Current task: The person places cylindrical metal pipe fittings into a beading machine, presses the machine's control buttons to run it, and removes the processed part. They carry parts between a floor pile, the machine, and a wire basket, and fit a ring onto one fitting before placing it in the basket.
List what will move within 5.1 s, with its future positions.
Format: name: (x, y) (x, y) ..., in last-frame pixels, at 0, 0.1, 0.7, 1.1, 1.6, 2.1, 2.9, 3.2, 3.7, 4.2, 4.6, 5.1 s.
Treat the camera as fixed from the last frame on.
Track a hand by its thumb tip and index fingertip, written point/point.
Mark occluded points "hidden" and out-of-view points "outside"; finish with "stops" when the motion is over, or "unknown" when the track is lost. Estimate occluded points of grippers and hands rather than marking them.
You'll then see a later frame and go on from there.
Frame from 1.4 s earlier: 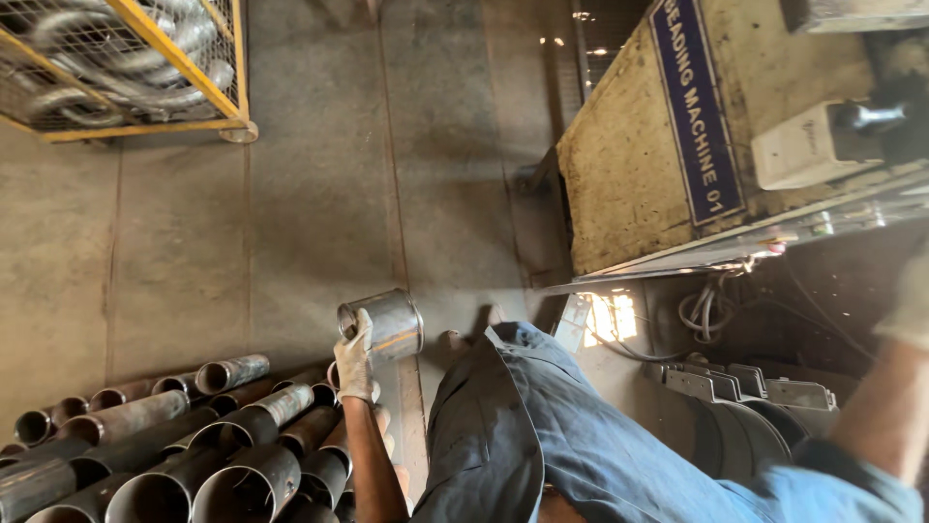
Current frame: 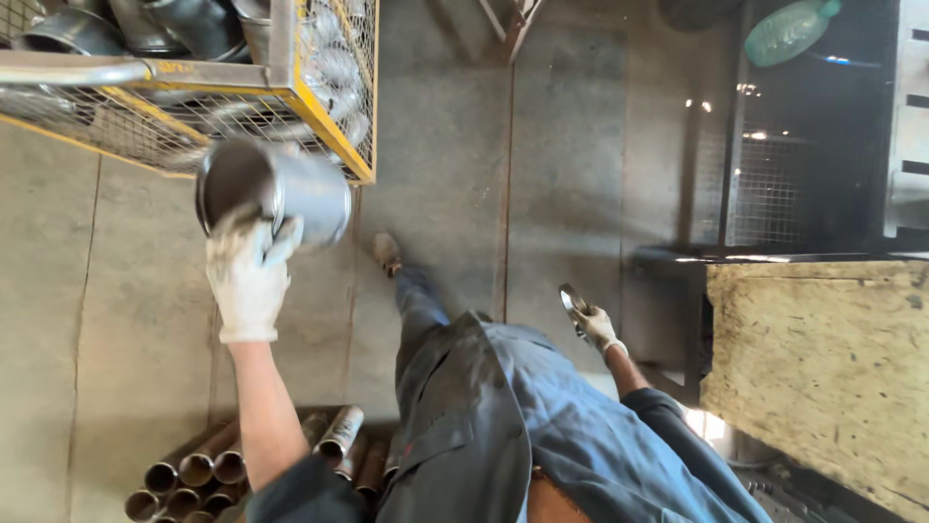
short steel pipe fitting: (276, 198) (231, 114) outside (241, 24) (236, 19) outside (227, 10) (230, 13) outside (239, 31) (279, 79) (288, 59)
flat metal ring: (575, 307) (554, 313) (485, 260) (433, 80) outside (222, 4) (231, 12) (236, 19) outside (416, 77) (451, 183) (406, 115)
left hand: (294, 229)/(276, 241) (271, 162)/(252, 175) (251, 41)/(231, 9) (186, 30)/outside (169, 2)/outside outside outside outside outside (237, 78)/(241, 58) outside/(231, 3) (248, 24)/(278, 36)
right hand: (560, 303)/(567, 312) (541, 300)/(546, 311) (483, 239)/(488, 253) (432, 106)/(441, 100) outside (283, 13)/(302, 5) (280, 16)/(301, 12) (287, 33)/(302, 14) (279, 0)/outside (416, 98)/(435, 87) (451, 177)/(464, 172) (415, 112)/(427, 105)

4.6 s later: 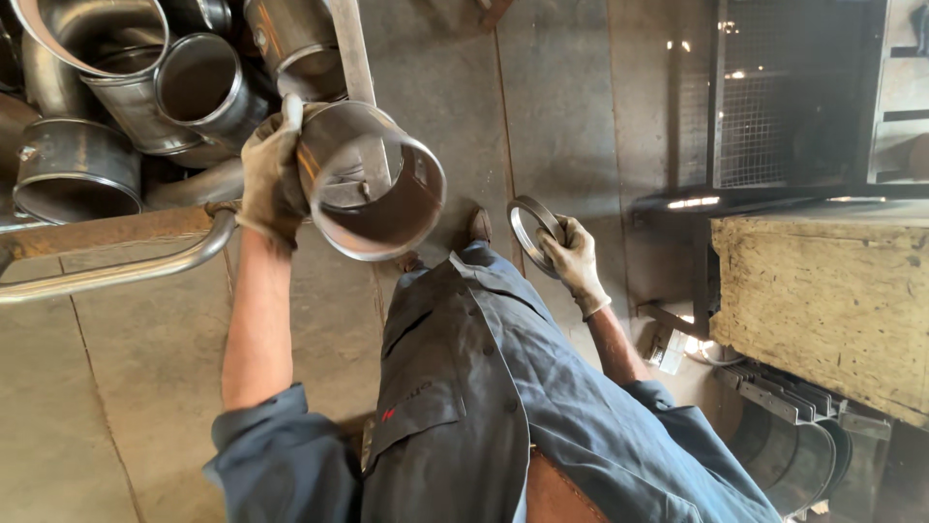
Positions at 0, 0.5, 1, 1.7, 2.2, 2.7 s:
short steel pipe fitting: (369, 182) (337, 130) stops
flat metal ring: (537, 237) (522, 207) (409, 129) (337, 140) (341, 139) (411, 165)
left hand: (291, 104)/(306, 112) (292, 104)/(325, 110) (236, 117)/(259, 79) (259, 106)/(267, 85) (261, 104)/(276, 88) (367, 168)/(323, 116)
right hand: (540, 233)/(546, 222) (537, 208)/(539, 192) (481, 103)/(449, 97) (404, 133)/(406, 106) (408, 134)/(404, 108) (477, 149)/(458, 135)

